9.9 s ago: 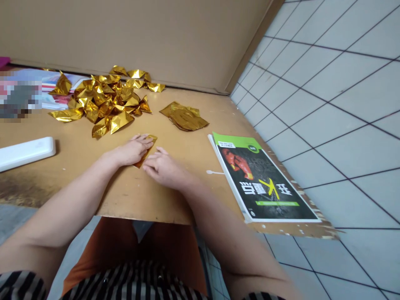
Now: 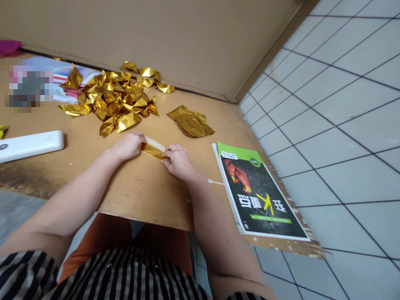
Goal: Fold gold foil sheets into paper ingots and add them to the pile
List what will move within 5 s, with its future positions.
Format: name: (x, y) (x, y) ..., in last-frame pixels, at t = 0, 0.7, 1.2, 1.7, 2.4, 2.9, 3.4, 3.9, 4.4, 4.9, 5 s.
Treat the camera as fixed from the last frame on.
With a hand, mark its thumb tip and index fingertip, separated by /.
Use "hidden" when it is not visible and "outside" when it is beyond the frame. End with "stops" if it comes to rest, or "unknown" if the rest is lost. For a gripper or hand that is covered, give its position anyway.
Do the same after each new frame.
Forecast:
gold foil sheet: (154, 148) (156, 150) (155, 147) (156, 148) (155, 147) (155, 147) (156, 148) (155, 148) (157, 149) (162, 150) (163, 150)
left hand: (141, 145)/(146, 148) (153, 151)/(148, 145) (152, 150)/(148, 145) (153, 151)/(148, 145) (153, 151)/(148, 145) (157, 152)/(150, 145) (144, 143)/(150, 143) (146, 144)/(149, 146) (145, 145)/(148, 146) (157, 155)/(159, 154) (159, 158)/(162, 155)
right hand: (161, 159)/(158, 159) (162, 156)/(157, 155) (159, 149)/(159, 152) (159, 150)/(159, 150) (154, 147)/(157, 146) (160, 145)/(160, 144) (161, 144)/(163, 143) (163, 148)/(159, 149) (165, 150)/(164, 145) (166, 149)/(163, 151) (166, 150)/(163, 151)

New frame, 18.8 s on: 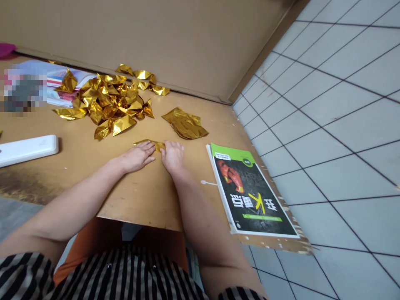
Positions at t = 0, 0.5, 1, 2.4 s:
left hand: (154, 157)/(156, 149) (153, 160)/(158, 145) (148, 153)/(146, 141) (148, 152)/(147, 140)
right hand: (162, 149)/(161, 146) (144, 151)/(150, 141) (145, 156)/(154, 143) (146, 155)/(156, 143)

